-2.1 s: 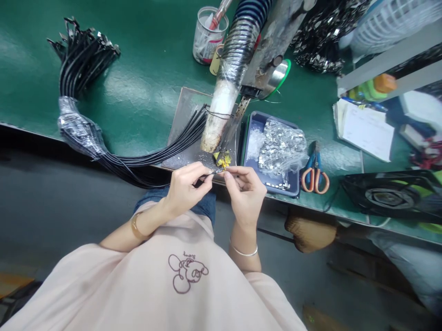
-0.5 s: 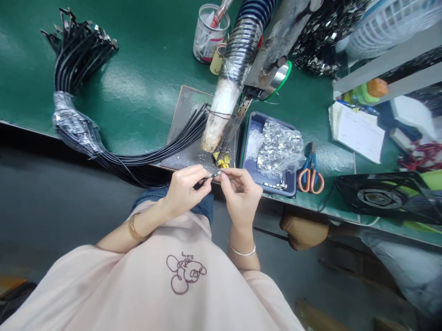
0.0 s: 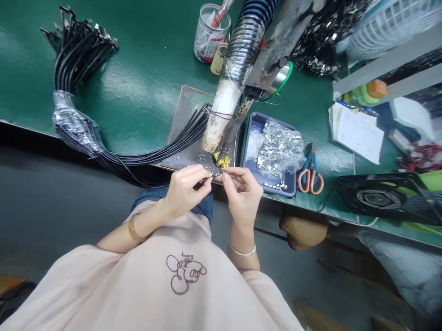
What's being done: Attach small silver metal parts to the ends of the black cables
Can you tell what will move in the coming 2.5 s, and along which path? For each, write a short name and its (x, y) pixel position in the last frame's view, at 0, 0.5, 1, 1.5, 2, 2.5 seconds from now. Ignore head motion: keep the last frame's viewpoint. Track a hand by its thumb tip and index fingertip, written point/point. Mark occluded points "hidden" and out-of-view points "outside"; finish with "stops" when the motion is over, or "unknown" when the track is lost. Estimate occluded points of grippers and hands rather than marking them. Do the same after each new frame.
left hand: (207, 177)/(210, 186) (207, 176)/(209, 186) (210, 180)/(210, 188) (219, 183)/(212, 187) (209, 180)/(210, 188) (212, 181)/(209, 186)
right hand: (223, 173)/(221, 172) (222, 174)/(221, 173) (227, 174)/(225, 170) (224, 175)/(224, 187) (221, 173)/(222, 186) (216, 179)/(216, 184)

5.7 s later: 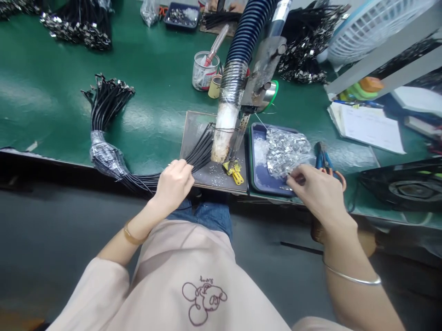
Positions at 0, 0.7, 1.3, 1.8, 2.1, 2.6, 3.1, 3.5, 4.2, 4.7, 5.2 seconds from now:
black cable: (193, 165) (224, 185) (224, 189) (217, 189) (221, 193) (218, 190) (219, 186) (215, 182) (216, 177) stops
small silver metal connector: hidden (251, 183) (240, 186) (237, 185) (237, 191) (235, 188) (235, 186) (233, 182) (231, 176) stops
left hand: (186, 170)/(190, 175) (241, 191)/(234, 190) (241, 190)/(233, 197) (235, 189)/(229, 192) (240, 195)/(229, 200) (231, 190)/(231, 195) (237, 186)/(231, 192) (232, 183)/(228, 185) (232, 176)/(229, 180) (232, 172)/(229, 176) (228, 176)/(229, 180)

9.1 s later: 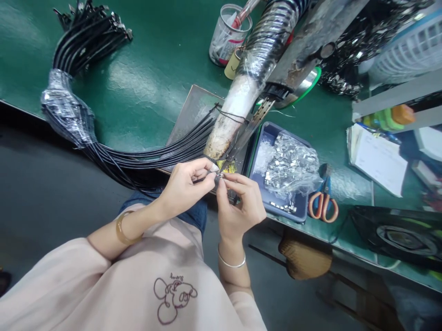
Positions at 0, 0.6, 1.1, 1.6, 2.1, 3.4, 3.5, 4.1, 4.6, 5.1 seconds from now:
black cable: (202, 175) (201, 175) (205, 185) (215, 220) (200, 185) (202, 188) (202, 188) (203, 192) (197, 182) (199, 173)
small silver metal connector: (220, 176) (221, 176) (221, 187) (229, 229) (214, 192) (222, 186) (221, 187) (222, 194) (219, 184) (220, 175)
thin silver solder wire: hidden hidden (277, 188) (261, 175) (249, 165) (235, 170) (234, 170) (236, 176) (237, 181) hidden
left hand: (215, 176)/(212, 180) (215, 176)/(213, 180) (217, 191)/(217, 189) (225, 229)/(220, 231) (219, 190)/(208, 197) (211, 188)/(211, 195) (211, 188)/(211, 196) (214, 194)/(213, 201) (216, 184)/(215, 191) (218, 176)/(213, 181)
right hand: (221, 179)/(220, 183) (220, 181)/(220, 185) (271, 210)/(266, 208) (260, 170)/(260, 176) (258, 189)/(263, 192) (227, 191)/(224, 191) (225, 191)/(222, 191) (227, 188)/(222, 185) (244, 192)/(245, 191) (222, 183)/(221, 188)

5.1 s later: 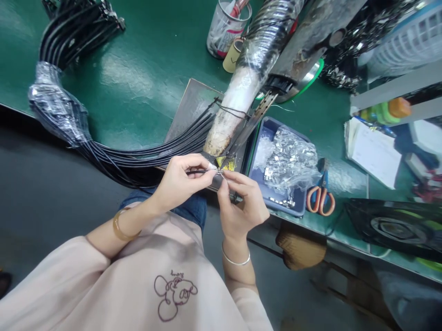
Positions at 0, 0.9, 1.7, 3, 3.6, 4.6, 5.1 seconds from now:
black cable: (199, 171) (199, 170) (194, 199) hidden hidden hidden hidden
left hand: (218, 173)/(213, 179) (217, 173)/(215, 176) (204, 208)/(201, 207) (217, 184)/(210, 182) (218, 185)/(216, 189) (217, 185)/(211, 188) (217, 180)/(213, 183)
right hand: (222, 181)/(222, 185) (221, 181)/(222, 188) (267, 217)/(268, 219) (226, 188)/(225, 188) (229, 184)/(227, 184) (222, 192)/(223, 194) (221, 184)/(222, 187)

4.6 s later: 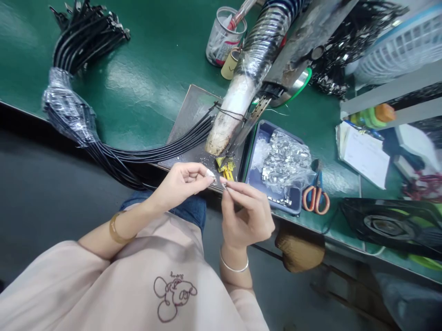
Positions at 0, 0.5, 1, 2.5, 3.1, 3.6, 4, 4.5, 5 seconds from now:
black cable: (200, 177) (201, 173) (204, 168) (204, 168) (201, 177) (201, 174) (202, 172) (201, 168) (207, 222)
small silver metal connector: (224, 186) (219, 177) (220, 171) (222, 169) (222, 178) (220, 173) (219, 171) (219, 170) (221, 231)
left hand: (218, 182)/(212, 186) (218, 177)/(214, 181) (219, 174)/(218, 178) (219, 171)/(218, 175) (220, 179)/(212, 187) (216, 177)/(215, 183) (215, 170)/(214, 178) (218, 168)/(214, 174) (219, 239)/(209, 237)
right hand: (222, 190)/(224, 191) (221, 182)/(222, 185) (223, 177)/(222, 182) (221, 176)/(220, 178) (226, 179)/(227, 183) (220, 179)/(221, 182) (221, 176)/(220, 178) (217, 177)/(218, 180) (292, 206)/(273, 201)

